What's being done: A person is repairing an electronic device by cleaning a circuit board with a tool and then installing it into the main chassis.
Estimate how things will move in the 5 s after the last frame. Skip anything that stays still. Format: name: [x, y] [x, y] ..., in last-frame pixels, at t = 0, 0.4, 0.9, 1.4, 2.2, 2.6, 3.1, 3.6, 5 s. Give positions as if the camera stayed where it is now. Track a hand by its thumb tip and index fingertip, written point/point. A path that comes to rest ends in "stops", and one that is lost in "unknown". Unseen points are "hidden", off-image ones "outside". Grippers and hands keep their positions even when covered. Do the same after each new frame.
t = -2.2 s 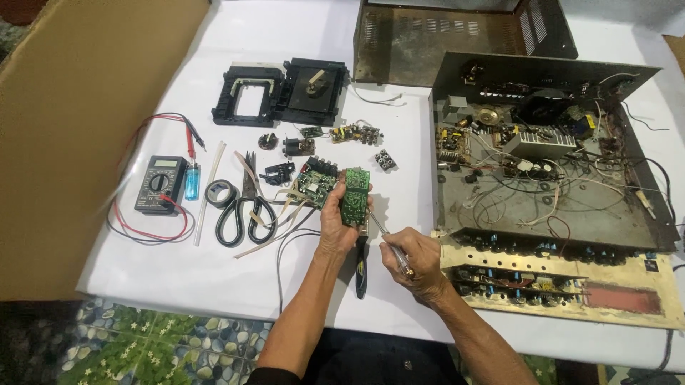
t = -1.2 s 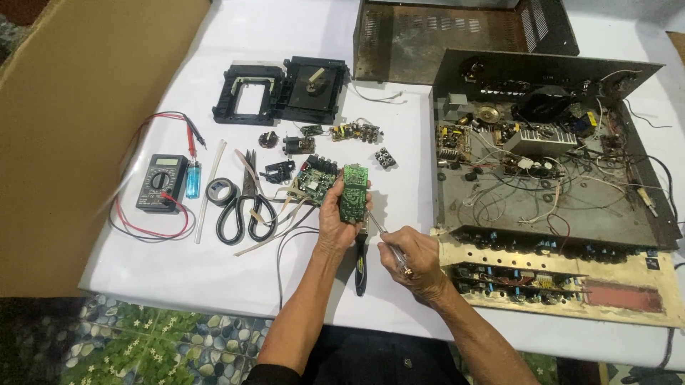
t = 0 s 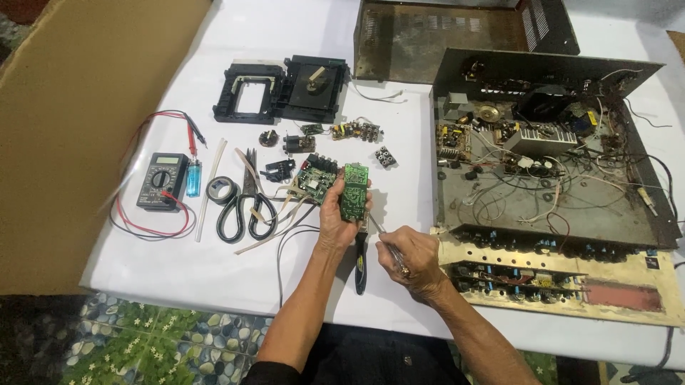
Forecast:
clear-handled tester screwdriver: [389, 244] [387, 245] [384, 247] [380, 247] [378, 244] [374, 250] [378, 254] [381, 256] [383, 252]
right hand: [377, 241]/[381, 241] [376, 243]/[379, 242] [373, 246]/[376, 243] [369, 247]/[370, 244] [366, 246]/[367, 241] [362, 251]/[362, 247] [365, 256]/[366, 251] [367, 253]/[368, 252] [369, 249]/[373, 248]

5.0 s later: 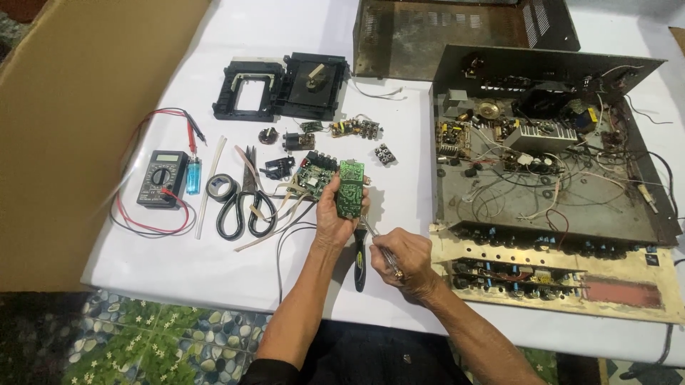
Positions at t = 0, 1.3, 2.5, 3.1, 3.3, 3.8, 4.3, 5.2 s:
clear-handled tester screwdriver: [382, 249] [378, 252] [386, 238] [379, 219] [375, 224] [387, 222] stops
right hand: [368, 246]/[372, 245] [368, 250]/[372, 251] [371, 238]/[379, 234] [359, 217]/[368, 213] [351, 230]/[361, 216] [380, 219]/[377, 221] [374, 227]/[371, 218] [370, 225]/[369, 219]

